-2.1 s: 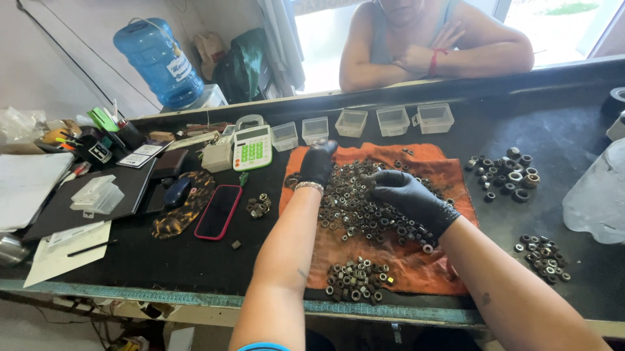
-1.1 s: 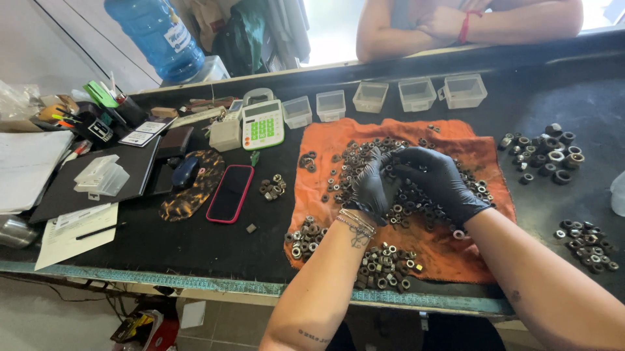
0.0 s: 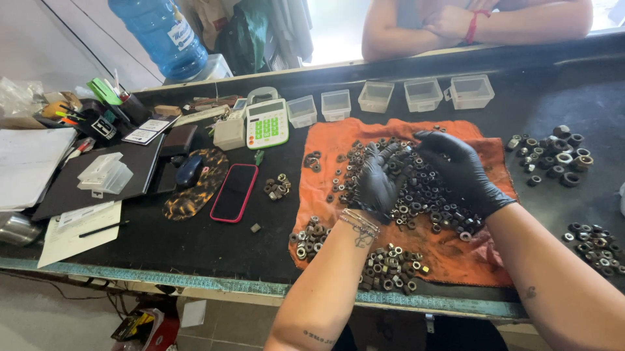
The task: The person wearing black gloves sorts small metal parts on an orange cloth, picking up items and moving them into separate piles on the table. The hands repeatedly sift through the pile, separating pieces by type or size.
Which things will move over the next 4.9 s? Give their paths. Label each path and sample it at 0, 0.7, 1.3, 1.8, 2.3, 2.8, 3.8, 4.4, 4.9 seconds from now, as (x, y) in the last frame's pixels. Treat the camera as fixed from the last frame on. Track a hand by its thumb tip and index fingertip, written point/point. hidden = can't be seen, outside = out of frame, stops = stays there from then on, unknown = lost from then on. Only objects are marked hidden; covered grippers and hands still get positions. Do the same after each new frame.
handful of metal nuts: (395, 163) (396, 165) (409, 181) (374, 159) (372, 160) (373, 169) (378, 163) (396, 164) (384, 166)
left hand: (371, 145)/(397, 144) (400, 143)/(421, 146) (416, 164)/(416, 155) (369, 144)/(370, 133) (356, 143)/(368, 138) (377, 153)/(372, 138) (363, 143)/(375, 137) (385, 144)/(404, 142) (367, 143)/(386, 144)
right hand: (419, 153)/(418, 135) (393, 186)/(393, 175) (415, 164)/(412, 156) (423, 175)/(425, 148) (412, 195)/(409, 166) (409, 215)/(400, 198) (409, 238)/(391, 236) (402, 180)/(401, 168) (411, 253)/(405, 249)

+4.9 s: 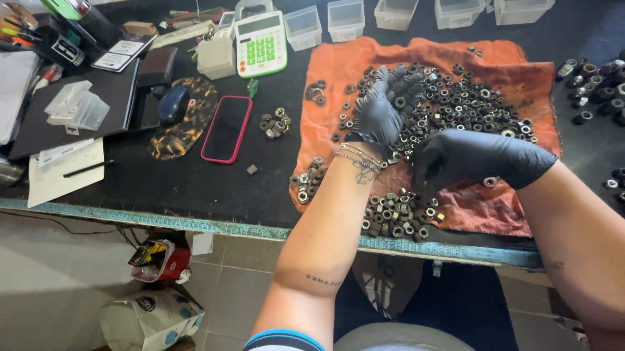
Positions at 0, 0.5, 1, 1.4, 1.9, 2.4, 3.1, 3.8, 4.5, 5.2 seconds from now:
handful of metal nuts: (400, 98) (401, 101) (405, 103) (415, 102) (416, 102) (421, 96) hidden hidden hidden hidden
left hand: (383, 68)/(406, 68) (385, 69)/(409, 70) (394, 72)/(420, 69) (396, 62)/(429, 63) (395, 58)/(429, 59) (426, 100)/(423, 83) (317, 189)/(326, 175) (337, 139)/(331, 137) (373, 217)/(368, 205) (369, 227)/(385, 211)
right hand: (425, 198)/(419, 193) (423, 209)/(410, 205) (415, 123)/(414, 120) (424, 118)/(421, 94) (423, 112)/(430, 105) (431, 105)/(440, 99) (419, 133)/(412, 108) (398, 155)/(388, 147) (399, 155)/(387, 145) (398, 153)/(387, 141)

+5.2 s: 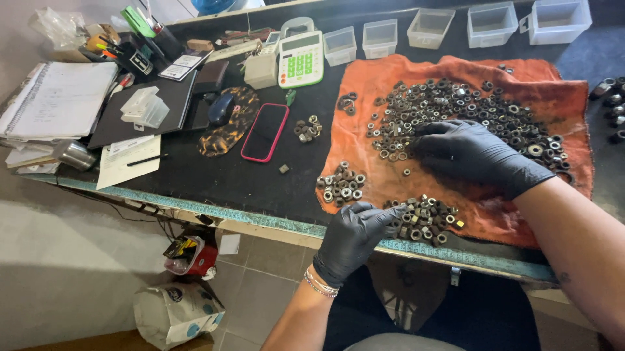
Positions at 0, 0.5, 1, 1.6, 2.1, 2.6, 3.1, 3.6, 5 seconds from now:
left hand: (389, 223)/(404, 206) (400, 224)/(404, 213) (400, 152)/(403, 133) (401, 112)/(409, 114) (434, 121)/(437, 109) (432, 118)/(440, 105) (465, 111)/(468, 87) (466, 109)/(469, 96) (477, 240)/(465, 194)
right hand: (422, 159)/(411, 147) (421, 162)/(418, 142) (434, 161)/(426, 117) (474, 112)/(484, 91) (479, 119)/(476, 103) (468, 126)/(466, 111) (475, 90)/(476, 78) (494, 77)/(483, 72) (474, 90)/(468, 89)

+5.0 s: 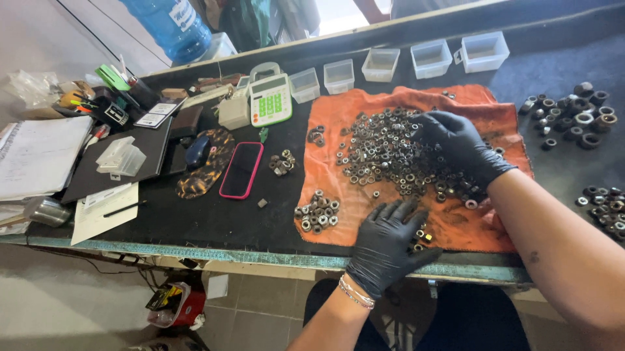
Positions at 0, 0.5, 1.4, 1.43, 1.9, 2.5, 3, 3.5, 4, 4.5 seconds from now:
dark metal hex nut: hidden hidden hidden hidden hidden hidden hidden hidden (421, 121) (439, 119)
left hand: (442, 254)/(426, 212) (436, 248)/(433, 220) (434, 239)/(430, 218) (433, 238)/(430, 217) (405, 164)/(408, 151) (418, 157)/(419, 145) (410, 147)/(409, 146) (425, 154)/(421, 150) (425, 130)/(416, 126) (424, 122)/(428, 117)
right hand: (422, 118)/(418, 117) (387, 175)/(376, 169) (440, 100)/(455, 62) (444, 97)/(462, 58) (452, 113)/(449, 103) (442, 145)/(440, 117) (429, 153)/(427, 145) (414, 149)/(409, 134) (426, 127)/(423, 116) (431, 134)/(435, 114)

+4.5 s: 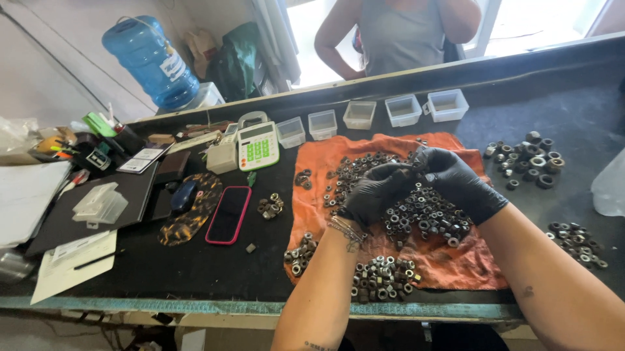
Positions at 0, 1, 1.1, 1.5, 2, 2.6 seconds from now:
dark metal hex nut: (418, 166) (470, 145) (531, 163) (569, 242) hidden hidden
silver metal hex nut: (404, 173) (408, 175) (407, 176) (411, 179) (361, 173) (367, 275)
left hand: (406, 170)/(408, 165) (413, 180)/(409, 167) (412, 186)/(410, 169) (411, 189)/(412, 173) (371, 181)/(368, 169) (371, 285)/(368, 262)
right hand: (413, 180)/(414, 161) (460, 157)/(468, 142) (512, 177)/(522, 164) (561, 258)/(570, 242) (546, 236)/(537, 221) (533, 237)/(536, 221)

